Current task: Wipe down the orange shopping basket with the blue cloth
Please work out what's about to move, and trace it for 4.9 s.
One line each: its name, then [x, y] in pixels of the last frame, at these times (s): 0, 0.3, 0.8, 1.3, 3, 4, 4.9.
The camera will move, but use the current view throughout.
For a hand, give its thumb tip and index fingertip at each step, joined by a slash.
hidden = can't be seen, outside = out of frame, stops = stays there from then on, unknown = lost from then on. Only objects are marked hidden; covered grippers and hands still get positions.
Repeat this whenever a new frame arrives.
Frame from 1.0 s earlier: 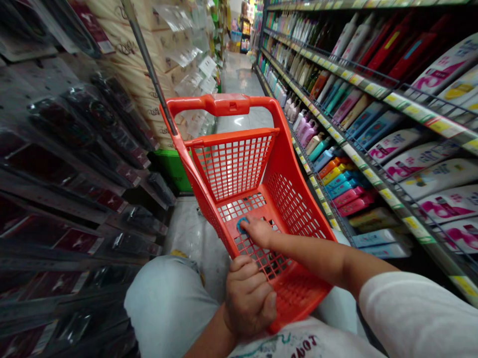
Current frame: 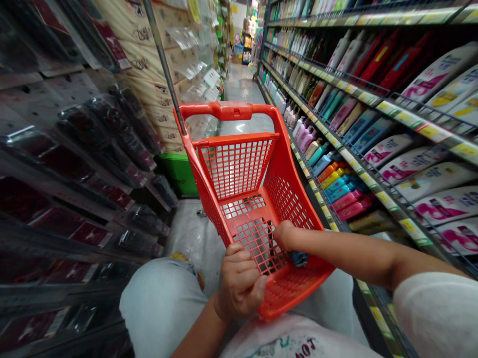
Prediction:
orange shopping basket cart: [250, 204] [255, 202] [260, 203] [264, 201] [262, 184] [262, 170] [268, 168]
blue cloth: [298, 258] [281, 195] [290, 202] hidden [283, 268] [274, 211] [295, 204]
left hand: [261, 275]/[255, 293] [251, 257]/[241, 277] [281, 315]/[266, 293] [276, 300]/[267, 284] [291, 263]/[275, 248] [286, 183]/[275, 184] [276, 191]/[266, 190]
right hand: [276, 247]/[274, 241] [283, 204]/[280, 206] [280, 202]/[278, 198] unknown

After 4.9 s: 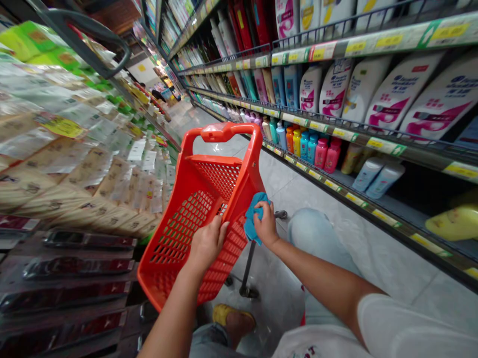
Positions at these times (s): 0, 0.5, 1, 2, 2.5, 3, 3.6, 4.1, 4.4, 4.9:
orange shopping basket cart: [205, 209] [211, 203] [205, 200] [197, 215] [194, 222] [177, 248] [171, 262] [164, 288] [158, 300] [160, 302]
blue cloth: [255, 218] [269, 222] [257, 219] [264, 165] [287, 208] [269, 248] [243, 197] [244, 199] [204, 278] [217, 239]
left hand: [224, 225]/[221, 225] [214, 226]/[211, 232] [236, 183]/[230, 184] [217, 213]/[218, 228] [198, 249]/[207, 260] [196, 284]/[206, 279] [168, 317]/[189, 311] [155, 353]/[183, 341] outside/[179, 349] outside/[169, 357]
right hand: [258, 213]/[255, 208] [270, 210]/[270, 204] [262, 209]/[263, 202] [261, 172]/[248, 162] [270, 192]/[252, 193] [256, 220]/[242, 225] [234, 204]/[222, 209] [231, 206]/[225, 216] [216, 267]/[206, 290] [228, 234]/[222, 252]

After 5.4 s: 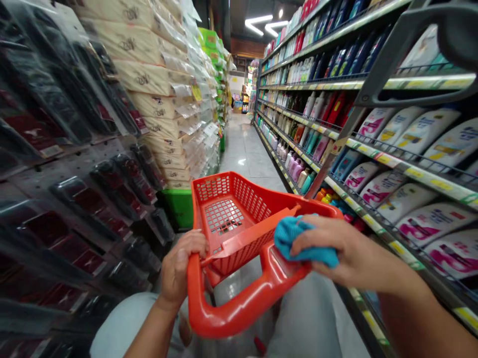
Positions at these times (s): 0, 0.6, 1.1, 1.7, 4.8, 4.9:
orange shopping basket cart: [243, 227] [248, 239] [244, 276] [240, 304] [228, 229] [227, 230]
blue cloth: [300, 242] [322, 232] [325, 280] [290, 280] [239, 265] [231, 272]
left hand: [185, 251]/[203, 263] [222, 310]/[221, 288] [264, 332]/[263, 302] outside/[224, 354] [187, 272]/[168, 276] [188, 273]/[169, 279]
right hand: [308, 254]/[294, 255] [321, 243]/[311, 231] [331, 278]/[317, 268] [294, 269]/[288, 252] [244, 250]/[245, 244] [238, 252]/[242, 242]

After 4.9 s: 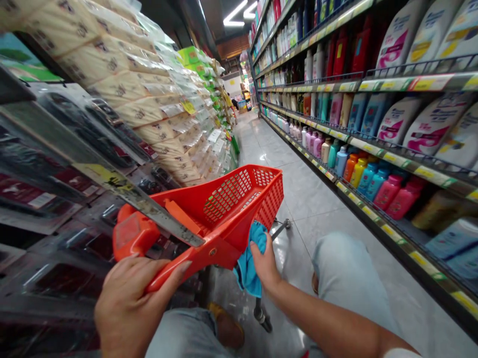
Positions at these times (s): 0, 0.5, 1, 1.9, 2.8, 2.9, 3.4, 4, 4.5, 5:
orange shopping basket cart: [223, 219] [224, 214] [225, 213] [233, 218] [246, 215] [247, 212] [249, 196] [245, 195] [236, 213] [236, 213]
blue cloth: [251, 259] [238, 254] [240, 257] hidden [292, 226] [283, 226] [283, 220] [289, 219] [275, 276] [259, 294]
left hand: [184, 263]/[175, 270] [190, 258]/[182, 266] [195, 256]/[186, 264] [189, 286]/[181, 287] [178, 268]/[176, 266] [170, 259]/[170, 254] [264, 210]/[258, 198] [253, 208]/[247, 208] [261, 267]/[254, 246] [272, 302]/[236, 255]
right hand: [254, 239]/[258, 229] [244, 245]/[243, 230] [243, 261]/[239, 249] unknown

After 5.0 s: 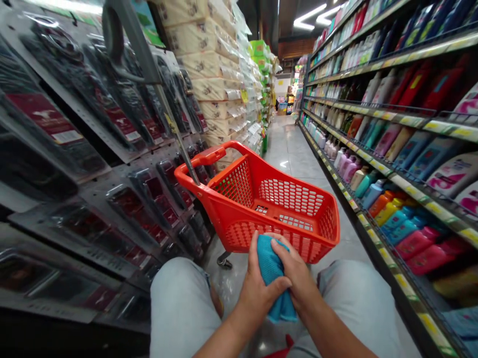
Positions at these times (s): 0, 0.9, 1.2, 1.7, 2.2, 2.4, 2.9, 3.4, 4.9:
orange shopping basket cart: [263, 204] [271, 208] [267, 201] [272, 217] [272, 210] [272, 205] [267, 199] [260, 198] [258, 196]
blue cloth: [273, 271] [224, 207] [233, 209] [226, 211] [230, 195] [236, 195] [230, 190] [235, 196] [232, 203]
left hand: [288, 279]/[256, 234] [219, 203]/[214, 193] [227, 202]/[223, 192] [222, 205]/[214, 198] [229, 191]/[225, 183] [236, 190]/[232, 182] [228, 184]/[223, 178] [231, 191]/[227, 184] [227, 196]/[226, 192]
right hand: [271, 240]/[264, 240] [280, 227]/[287, 233] [275, 226]/[281, 231] [281, 248]/[280, 252] [263, 238]/[264, 229] [249, 216]/[250, 205] [249, 224]/[249, 210] [245, 225]/[249, 211] [253, 229]/[257, 212]

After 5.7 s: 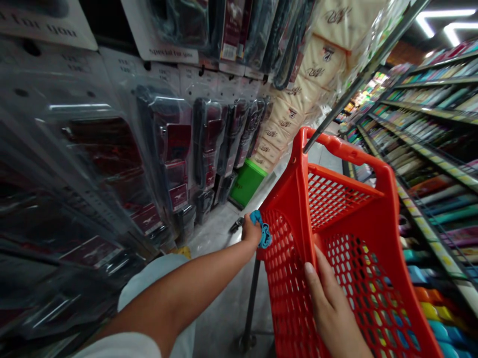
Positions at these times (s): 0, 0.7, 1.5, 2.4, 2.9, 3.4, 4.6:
blue cloth: [261, 230] [284, 233] [277, 244] [277, 274] [287, 310] [304, 323] outside
left hand: [263, 215]/[259, 213] [281, 230]/[280, 216] [277, 239]/[278, 224] [276, 268]/[278, 253] [287, 299]/[289, 277] [300, 315]/[305, 288] [293, 354]/[298, 318]
right hand: [307, 268]/[310, 247] [309, 255]/[306, 234] [313, 252]/[308, 231] [318, 243]/[310, 226] [318, 242]/[310, 226] [319, 240]/[312, 224] [321, 237]/[311, 220]

